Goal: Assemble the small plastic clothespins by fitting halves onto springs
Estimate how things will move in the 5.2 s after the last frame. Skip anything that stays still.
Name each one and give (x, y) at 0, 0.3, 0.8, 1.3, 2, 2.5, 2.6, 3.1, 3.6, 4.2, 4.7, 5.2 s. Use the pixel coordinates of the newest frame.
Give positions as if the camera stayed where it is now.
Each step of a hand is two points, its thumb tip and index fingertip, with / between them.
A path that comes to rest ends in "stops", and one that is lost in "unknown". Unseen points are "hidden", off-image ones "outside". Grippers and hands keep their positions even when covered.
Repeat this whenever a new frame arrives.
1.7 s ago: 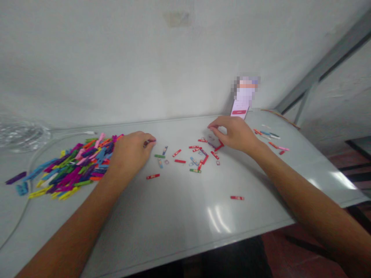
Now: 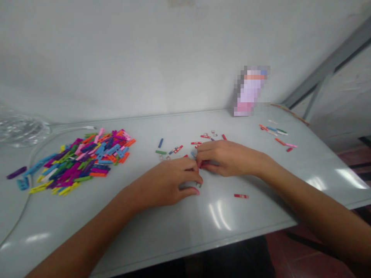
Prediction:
green clothespin half: hidden hidden hidden (192, 156) (196, 149) (197, 148) (196, 147) (193, 150) (192, 152) (191, 153) (190, 155) (188, 150)
left hand: (198, 191)/(200, 190) (197, 181)/(197, 183) (182, 147)/(183, 146) (180, 144)/(180, 142) (159, 128)/(155, 129) (173, 137)/(168, 131) (178, 141)/(175, 137) (184, 151)/(184, 147) (189, 153)/(186, 150) (192, 156)/(185, 154) (193, 158)/(186, 156) (191, 155)/(183, 153)
right hand: (203, 167)/(200, 171) (203, 168)/(197, 169) (200, 162)/(196, 165) (197, 158)/(188, 156) (201, 151)/(193, 151) (199, 150)/(195, 149) (198, 149)/(194, 148) (195, 153)/(193, 150) (194, 155)/(192, 152) (191, 159)/(192, 155) (189, 162)/(189, 155) (192, 154)/(187, 145)

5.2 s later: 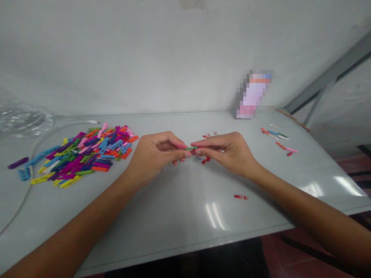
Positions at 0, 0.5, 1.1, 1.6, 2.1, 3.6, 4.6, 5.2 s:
green clothespin half: (191, 149) (192, 150) (147, 113) (165, 122) (175, 129) (193, 144) (194, 152) (194, 155)
green clothespin half: (163, 150) (163, 150) (163, 150) hidden hidden (195, 144) (194, 152) (195, 155)
small metal spring: hidden hidden (149, 112) (167, 121) (178, 128) hidden hidden hidden
left hand: (193, 154)/(185, 151) (195, 155)/(189, 150) (146, 111)/(143, 112) (166, 123)/(162, 124) (177, 134)/(173, 130) (196, 147)/(193, 148) (197, 152)/(194, 152) (197, 156)/(196, 156)
right hand: (195, 153)/(190, 144) (193, 154)/(192, 152) (171, 145)/(171, 144) (167, 147)/(167, 151) (183, 154)/(175, 158) (199, 148)/(198, 148) (194, 158)/(197, 153) (199, 153)/(194, 153)

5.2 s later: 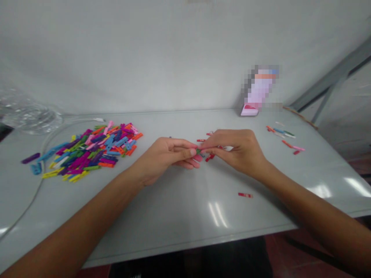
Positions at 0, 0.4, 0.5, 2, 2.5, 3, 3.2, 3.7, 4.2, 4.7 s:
green clothespin half: (198, 152) (199, 146) (198, 146) (202, 144) (202, 148) (202, 151) (201, 153) (199, 149) stops
green clothespin half: (199, 152) (199, 145) (198, 145) (203, 144) (204, 148) (204, 151) (203, 153) (201, 149) (201, 147) (202, 146)
left hand: (201, 153)/(200, 153) (201, 153)/(198, 159) (201, 152)/(197, 159) (206, 152)/(204, 156) (206, 153)/(203, 154) (206, 161)/(206, 138) (207, 161)/(209, 145) (206, 165)/(204, 149) (204, 158)/(203, 145) (205, 157)/(204, 145)
right hand: (203, 150)/(198, 149) (196, 165)/(195, 144) (195, 161)/(195, 142) (197, 160)/(198, 143) (200, 149)/(201, 148) (200, 146)/(201, 145) (199, 150)/(200, 147) (197, 162)/(200, 158) (197, 159)/(199, 155) (197, 153)/(197, 152)

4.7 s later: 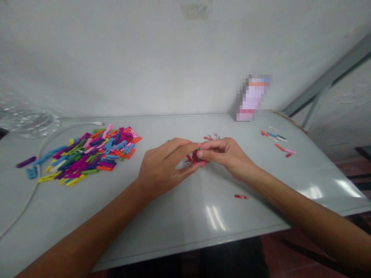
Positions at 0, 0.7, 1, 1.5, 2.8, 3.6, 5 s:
green clothespin half: (198, 150) (157, 141) (125, 163) stops
green clothespin half: (199, 149) (159, 141) (127, 164) stops
red clothespin half: hidden (189, 158) (189, 158) (189, 158) (193, 157) (200, 157) (201, 145)
small metal spring: hidden hidden hidden hidden hidden (182, 143) (193, 147)
left hand: (202, 160)/(202, 149) (162, 146)/(157, 135) (120, 145)/(117, 136) (173, 168)/(177, 164) (184, 149)/(185, 146) (180, 144)/(182, 143) (190, 150)/(192, 149)
right hand: (195, 156)/(195, 156) (211, 132)/(210, 138) (211, 134)/(208, 140) (203, 154)/(200, 154) (196, 158)/(192, 159) (202, 161)/(196, 156) (197, 154)/(198, 148)

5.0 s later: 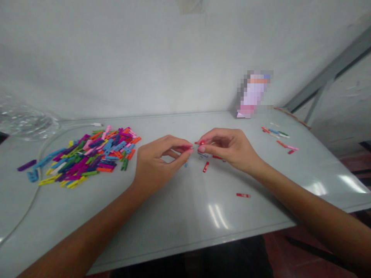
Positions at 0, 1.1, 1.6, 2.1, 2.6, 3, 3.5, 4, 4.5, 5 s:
red clothespin half: (201, 144) (197, 149) (195, 147) (195, 147) (195, 148) (196, 148) (201, 142) (198, 146) (196, 148) (195, 151)
small metal spring: (193, 146) (194, 149) (190, 146) (191, 147) (192, 148) (189, 145) (185, 142) (191, 146) stops
left hand: (190, 150)/(192, 148) (191, 152)/(192, 149) (189, 149)/(187, 145) (190, 150)/(190, 146) (190, 150)/(195, 149) (192, 150)/(197, 149) (187, 144)/(183, 141) (190, 147)/(186, 145) (191, 150)/(192, 149) (190, 148)/(189, 148)
right hand: (197, 153)/(199, 147) (198, 153)/(195, 149) (197, 149)/(198, 148) (198, 151)/(198, 147) (197, 153)/(198, 147) (197, 153)/(198, 149) (197, 150)/(199, 146) (199, 151)/(191, 143) (198, 152)/(194, 149) (198, 154)/(195, 153)

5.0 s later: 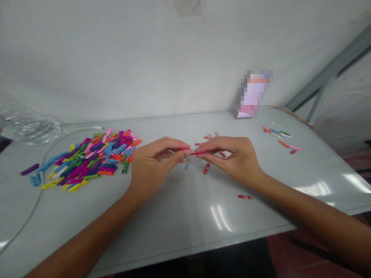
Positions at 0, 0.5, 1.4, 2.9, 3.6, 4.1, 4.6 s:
left hand: (190, 151)/(189, 150) (192, 150)/(188, 148) (189, 151)/(192, 151) (191, 154)/(194, 154) (192, 155)/(195, 156) (192, 155)/(194, 155) (191, 151)/(191, 148)
right hand: (198, 156)/(195, 155) (199, 154)/(196, 152) (197, 155)/(199, 149) (199, 158)/(195, 158) (199, 159)/(195, 160) (198, 161)/(195, 159) (199, 157)/(201, 149)

